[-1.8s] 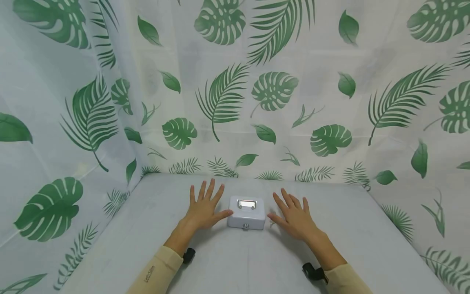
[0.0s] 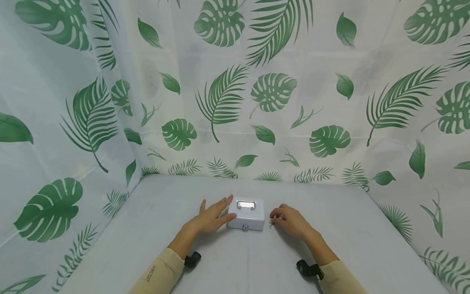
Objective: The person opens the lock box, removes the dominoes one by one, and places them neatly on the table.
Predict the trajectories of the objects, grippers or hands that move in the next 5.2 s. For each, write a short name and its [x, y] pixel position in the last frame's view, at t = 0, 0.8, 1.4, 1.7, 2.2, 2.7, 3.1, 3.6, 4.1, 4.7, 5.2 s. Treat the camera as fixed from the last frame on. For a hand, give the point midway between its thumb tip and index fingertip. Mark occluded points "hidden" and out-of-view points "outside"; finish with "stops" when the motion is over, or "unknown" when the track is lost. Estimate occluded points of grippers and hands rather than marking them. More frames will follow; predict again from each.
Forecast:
small keys on a ring: [272, 222] [272, 223] [270, 222] [269, 222] [269, 220] [270, 216] [268, 214] [266, 211] [263, 210] [254, 213] [251, 217]
right hand: [279, 218] [281, 219] [278, 220] [278, 219] [278, 214] [277, 210] [276, 209] [273, 206] [270, 204] [261, 209] [258, 214]

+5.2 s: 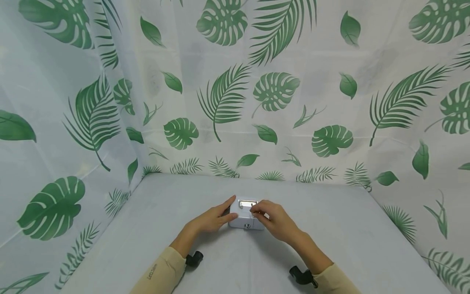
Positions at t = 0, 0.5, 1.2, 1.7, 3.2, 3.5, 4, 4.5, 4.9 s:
small keys on a ring: [253, 216] [250, 220] [249, 225] [249, 230] [250, 240] stops
right hand: [260, 214] [259, 218] [257, 226] [258, 230] [257, 237] stops

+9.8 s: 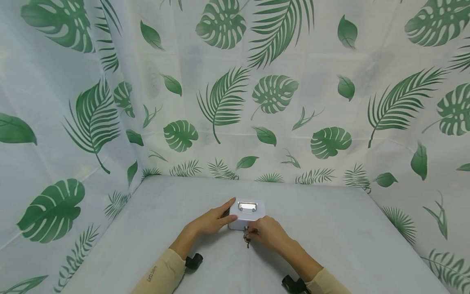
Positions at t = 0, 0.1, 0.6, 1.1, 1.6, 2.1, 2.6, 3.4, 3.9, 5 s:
right hand: [256, 236] [256, 236] [257, 237] [258, 231] [261, 208] [259, 212] [262, 212] [265, 211] [266, 207] [269, 199]

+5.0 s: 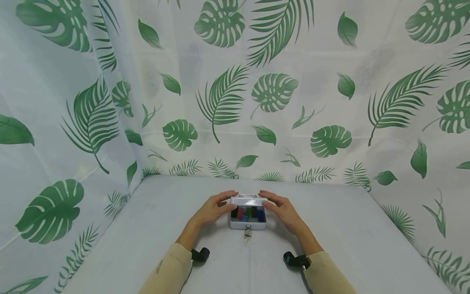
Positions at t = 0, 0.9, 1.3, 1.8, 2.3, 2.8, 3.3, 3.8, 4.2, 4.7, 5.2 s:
left hand: [244, 199] [243, 188] [243, 185] [243, 181] [241, 179] [241, 180] [241, 179] [241, 180] [241, 181] [238, 182] [237, 183]
right hand: [268, 198] [270, 190] [270, 188] [271, 184] [272, 182] [272, 182] [272, 182] [269, 184] stops

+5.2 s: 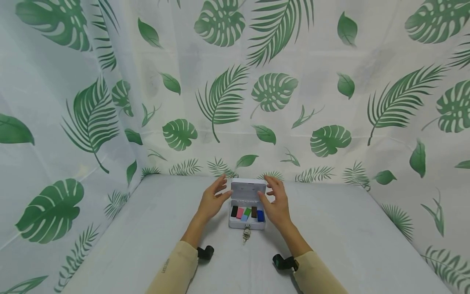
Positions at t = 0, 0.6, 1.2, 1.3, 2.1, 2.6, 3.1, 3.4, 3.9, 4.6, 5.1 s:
left hand: [237, 182] [241, 204] [242, 208] stops
right hand: [268, 183] [263, 186] [257, 196] [256, 198] [252, 210] [251, 214] [251, 215] [251, 215] [250, 215] [251, 213] [255, 205]

